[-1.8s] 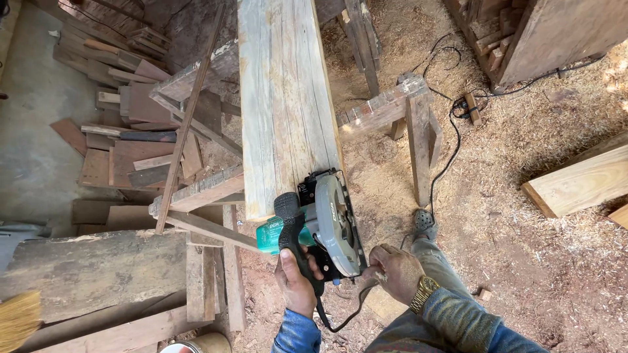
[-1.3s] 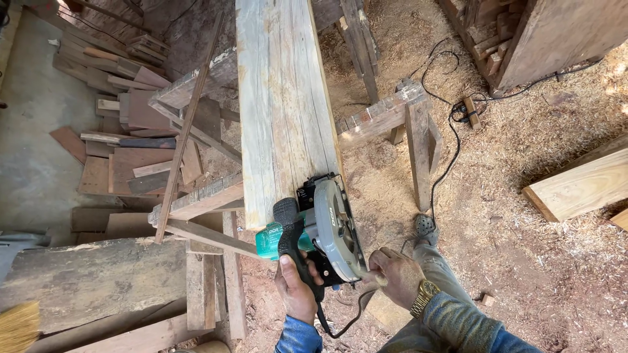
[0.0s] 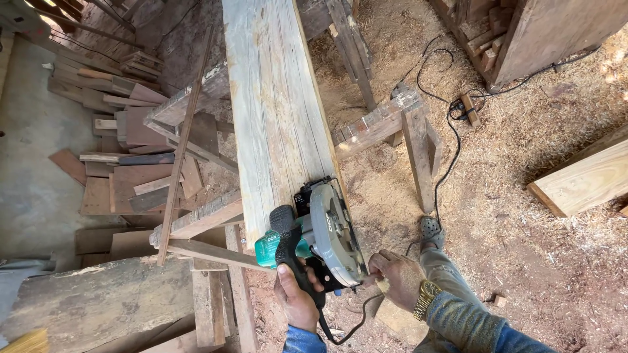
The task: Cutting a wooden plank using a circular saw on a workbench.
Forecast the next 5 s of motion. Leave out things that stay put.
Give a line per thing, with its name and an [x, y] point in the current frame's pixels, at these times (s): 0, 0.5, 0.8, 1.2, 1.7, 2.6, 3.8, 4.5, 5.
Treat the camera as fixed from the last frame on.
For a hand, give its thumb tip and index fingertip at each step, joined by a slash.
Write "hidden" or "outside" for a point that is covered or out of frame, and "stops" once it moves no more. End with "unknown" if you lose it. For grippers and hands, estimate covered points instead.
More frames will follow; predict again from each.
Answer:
green and grey circular saw: [312, 237] [309, 234] [310, 233] [309, 231] [316, 230] [321, 227] [318, 219] [317, 214] [319, 213]
left hand: [278, 268]/[303, 262] [273, 266]/[299, 259] [274, 264]/[300, 258] [272, 262]/[299, 256] [273, 263]/[302, 259] [271, 266]/[300, 260] [264, 255]/[298, 249] [264, 252]/[295, 244] [267, 250]/[297, 243]
right hand: [366, 275]/[372, 273] [356, 274]/[369, 273] [361, 275]/[369, 273] [362, 269]/[368, 271] [366, 273]/[374, 274] [362, 281]/[373, 278] [362, 269]/[373, 267] [361, 267]/[370, 262] [363, 266]/[367, 259]

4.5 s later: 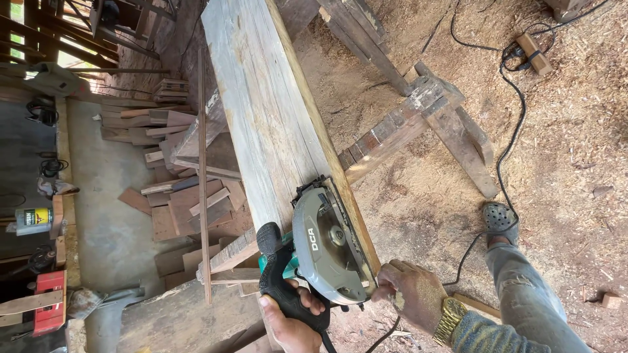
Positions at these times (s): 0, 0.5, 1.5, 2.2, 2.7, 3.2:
green and grey circular saw: [313, 245] [313, 245] [307, 238] [304, 231] [304, 228] [302, 225]
left hand: [258, 302]/[293, 285] [258, 301]/[293, 284] [251, 294]/[286, 276] [249, 283]/[282, 266] [247, 279]/[280, 263] [245, 276]/[280, 259]
right hand: [373, 298]/[383, 290] [375, 297]/[379, 287] [365, 290]/[378, 285] [359, 281]/[370, 276] [362, 285]/[370, 273] [366, 281]/[364, 261]

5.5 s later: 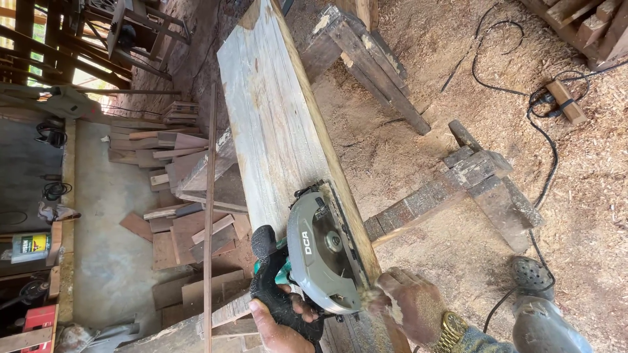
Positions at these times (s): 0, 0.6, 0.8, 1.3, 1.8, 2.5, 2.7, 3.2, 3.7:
green and grey circular saw: [308, 255] [307, 248] [304, 246] [304, 243] [294, 240] [286, 262] [309, 295] [313, 296] [307, 302]
left hand: [248, 306]/[282, 287] [245, 299]/[282, 282] [244, 298]/[281, 280] [255, 288]/[288, 272] [257, 282]/[283, 266] [271, 291]/[287, 284] [296, 323]/[316, 321] [305, 333]/[323, 330] [305, 325]/[319, 315]
right hand: [380, 311]/[391, 286] [367, 276]/[373, 259] [371, 291]/[373, 279] [374, 297]/[376, 290] [379, 280]/[378, 281] [430, 294]/[450, 292] [554, 297]/[588, 300] [320, 228]/[315, 205] [385, 207]/[340, 209]

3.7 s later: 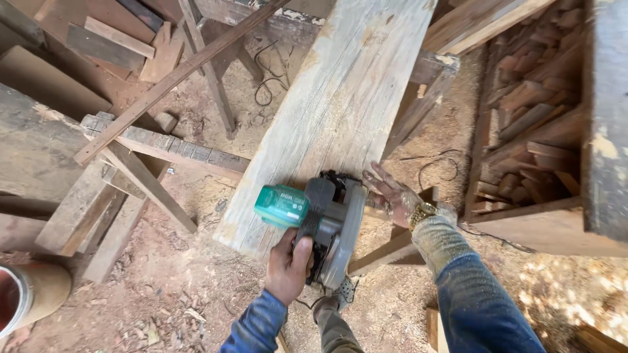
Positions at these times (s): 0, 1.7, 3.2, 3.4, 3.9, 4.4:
green and grey circular saw: [316, 224] outside [292, 309] [291, 307] [293, 302] [297, 299]
left hand: [308, 241]/[312, 240] outside [255, 315]/[273, 322] [256, 316]/[275, 321] [260, 312]/[278, 317] [261, 315]/[279, 315]
right hand: [391, 201]/[363, 173] outside outside/[326, 312] outside/[326, 314] outside/[328, 314] outside/[331, 307]

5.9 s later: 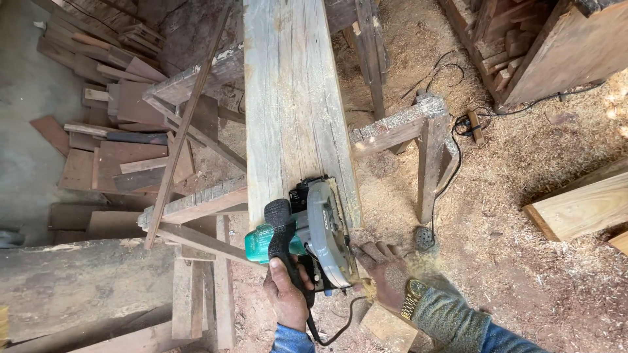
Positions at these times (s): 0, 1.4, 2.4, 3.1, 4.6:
green and grey circular saw: [304, 237] [306, 230] [308, 218] [306, 214] [309, 213]
left hand: [272, 262]/[296, 260] [267, 249]/[293, 251] [264, 245]/[291, 243] [262, 242]/[290, 240] [256, 246]/[286, 241]
right hand: [354, 281]/[356, 250] [342, 275]/[343, 238] [356, 264]/[346, 232] [345, 265]/[348, 234] [353, 271]/[349, 233]

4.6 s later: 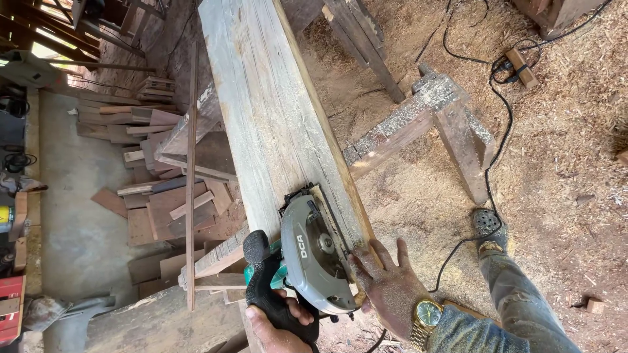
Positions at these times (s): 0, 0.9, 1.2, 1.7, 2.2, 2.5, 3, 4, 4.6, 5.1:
green and grey circular saw: [299, 255] [299, 251] [297, 249] [296, 245] [293, 242] [293, 240] [291, 236] [290, 230] [289, 225] [288, 221]
left hand: [244, 312]/[280, 294] [244, 307]/[280, 288] [243, 305]/[278, 286] [241, 301]/[278, 282] [239, 298]/[275, 278] [239, 295]/[274, 277] [236, 290]/[273, 273] [235, 283]/[271, 266] [233, 277]/[270, 260] [233, 271]/[268, 253]
right hand: [363, 311]/[350, 264] [367, 304]/[350, 258] [367, 304]/[351, 261] [365, 302]/[349, 257] [357, 295]/[346, 251] [358, 293]/[347, 251] [365, 294]/[355, 271] [355, 287]/[349, 259] [351, 277]/[342, 240] [351, 273]/[341, 238]

